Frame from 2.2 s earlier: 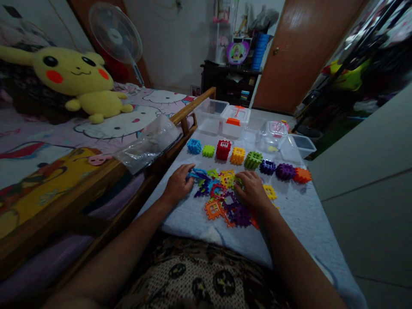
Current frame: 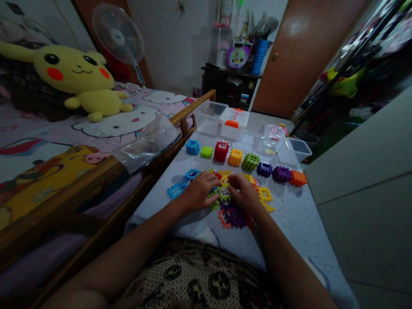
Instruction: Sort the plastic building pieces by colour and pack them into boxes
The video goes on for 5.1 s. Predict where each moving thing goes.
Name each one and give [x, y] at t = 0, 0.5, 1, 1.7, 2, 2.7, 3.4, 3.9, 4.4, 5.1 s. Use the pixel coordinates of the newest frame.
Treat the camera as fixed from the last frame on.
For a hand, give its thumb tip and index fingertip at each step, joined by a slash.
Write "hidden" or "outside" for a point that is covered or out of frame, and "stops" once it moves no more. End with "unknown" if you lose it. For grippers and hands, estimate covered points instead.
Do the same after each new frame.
lime green square frame piece: [214, 204] [217, 202] [221, 183] [234, 187] [234, 187] [236, 185] [206, 149] stops
lime green patterned square piece: [225, 195] [228, 183] [229, 182] [235, 183] [235, 183] [237, 181] hidden hidden hidden hidden
left hand: [219, 196]/[222, 189] [214, 206]/[213, 208] [221, 180]/[224, 180] [235, 185]/[235, 178] [234, 192]/[232, 182] [233, 191]/[233, 181] [204, 154]/[209, 142] [206, 155]/[214, 145] [206, 156]/[216, 143] [209, 182]/[213, 169]
right hand: [230, 188]/[227, 180] [236, 180]/[236, 176] [241, 177]/[239, 173] [250, 175]/[247, 173] [251, 175]/[248, 173] [251, 175]/[247, 174] [251, 175]/[247, 175] [250, 176]/[247, 176] [248, 177]/[245, 177] [239, 183]/[235, 181]

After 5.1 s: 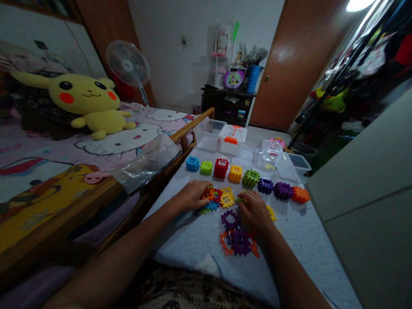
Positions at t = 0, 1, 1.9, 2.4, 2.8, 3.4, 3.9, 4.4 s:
orange gear piece: [209, 192] [271, 191] [301, 194] stops
left hand: [209, 201]/[213, 187] [217, 199]/[219, 183] [193, 189]/[191, 185] [192, 188]/[190, 185] [191, 188]/[190, 186] [195, 193]/[192, 187] [205, 210]/[207, 191] [198, 199]/[202, 184]
right hand: [240, 201]/[236, 200] [272, 201]/[273, 187] [306, 193]/[306, 185] [304, 203]/[303, 187] [300, 200]/[301, 191] [304, 195]/[305, 183] [254, 207]/[251, 197] [259, 209]/[255, 208]

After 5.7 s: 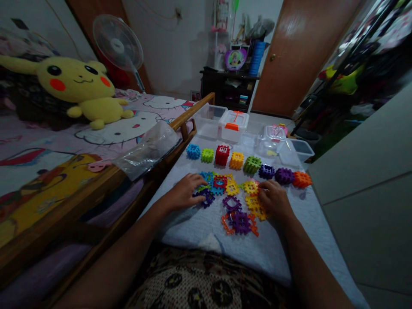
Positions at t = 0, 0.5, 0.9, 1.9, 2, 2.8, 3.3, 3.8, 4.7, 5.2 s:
navy blue square frame piece: [205, 198] [207, 192] [240, 190] [261, 187] [261, 187] [259, 186] [257, 185] [248, 187] [244, 192] [243, 191]
purple square frame piece: [232, 203] [232, 203] [232, 203] [234, 208] [234, 209] [237, 205] [241, 194] [236, 195] [234, 196] [231, 193]
left hand: [204, 197]/[208, 187] [214, 204]/[215, 185] [243, 202]/[236, 186] [233, 229]/[242, 206] [233, 227]/[242, 210] [234, 212]/[242, 206] [242, 195]/[246, 193] [232, 180]/[238, 176] [232, 204]/[240, 189] [233, 201]/[240, 186]
right hand: [261, 190]/[258, 190] [257, 190]/[253, 187] [245, 196]/[241, 182] [259, 194]/[254, 178] [258, 194]/[252, 178] [255, 192]/[252, 180] [255, 192]/[252, 180] [247, 195]/[244, 180] [244, 197]/[237, 186] [242, 198]/[238, 186]

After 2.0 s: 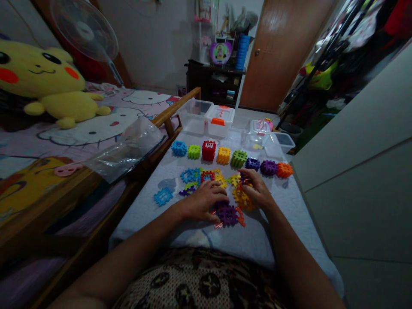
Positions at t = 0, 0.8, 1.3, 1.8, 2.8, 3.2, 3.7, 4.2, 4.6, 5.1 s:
navy blue square frame piece: [246, 180] [244, 179] [242, 179] [234, 181] [231, 186] [230, 186] [232, 188] [231, 185] stops
purple square frame piece: [221, 203] [225, 199] [228, 188] [223, 190] [222, 191] [219, 188] [221, 186] [218, 185] [218, 183] [219, 189]
left hand: [221, 221]/[230, 204] [222, 207]/[229, 200] [229, 189]/[233, 187] [219, 175]/[225, 171] [220, 199]/[227, 184] [220, 196]/[227, 180] [218, 194]/[226, 179] [219, 191]/[227, 175] [221, 191]/[229, 174] [223, 182]/[226, 174]
right hand: [244, 187]/[238, 172] [242, 185]/[238, 173] [241, 186]/[238, 174] [234, 189]/[230, 175] [232, 191]/[225, 181] [229, 192]/[225, 181] [231, 195]/[228, 182] [227, 191]/[224, 175] stops

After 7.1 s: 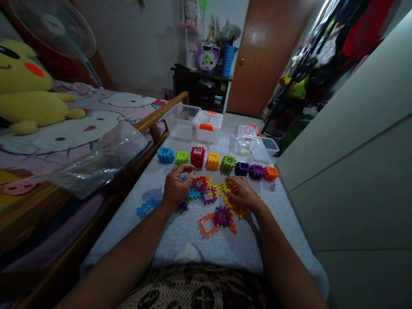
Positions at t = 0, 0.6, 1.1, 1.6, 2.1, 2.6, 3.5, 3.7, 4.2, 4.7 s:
yellow square piece: [230, 186] [246, 181] [244, 191] [243, 193] [247, 189] [217, 157] [214, 157] stops
left hand: [192, 173]/[193, 169] [191, 178]/[194, 174] [191, 179]/[194, 176] [193, 180]/[194, 176] [189, 176]/[194, 174] [177, 176]/[180, 173] [180, 182]/[182, 177] [181, 185]/[184, 179] stops
right hand: [230, 193]/[224, 181] [243, 183]/[244, 174] [248, 198]/[241, 184] [246, 202]/[238, 187] [244, 194]/[244, 183] [217, 163]/[219, 154] [229, 171]/[227, 163] [218, 195]/[213, 185] [213, 201]/[211, 189] [215, 201]/[216, 185]

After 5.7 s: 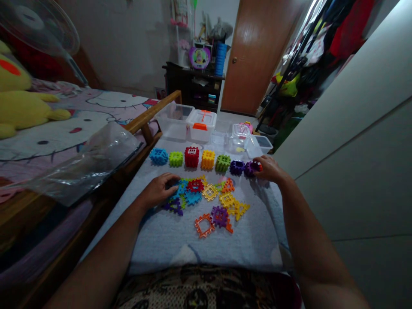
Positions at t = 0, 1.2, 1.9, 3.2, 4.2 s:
purple gear piece: [220, 216] [219, 213] [254, 165] stops
yellow square frame piece: [210, 192] [210, 192] [210, 192] [210, 192] [227, 180]
right hand: [255, 173]/[252, 162] [219, 223]/[216, 207] [254, 170]/[252, 160] [250, 173]/[248, 161] [228, 181]/[226, 181]

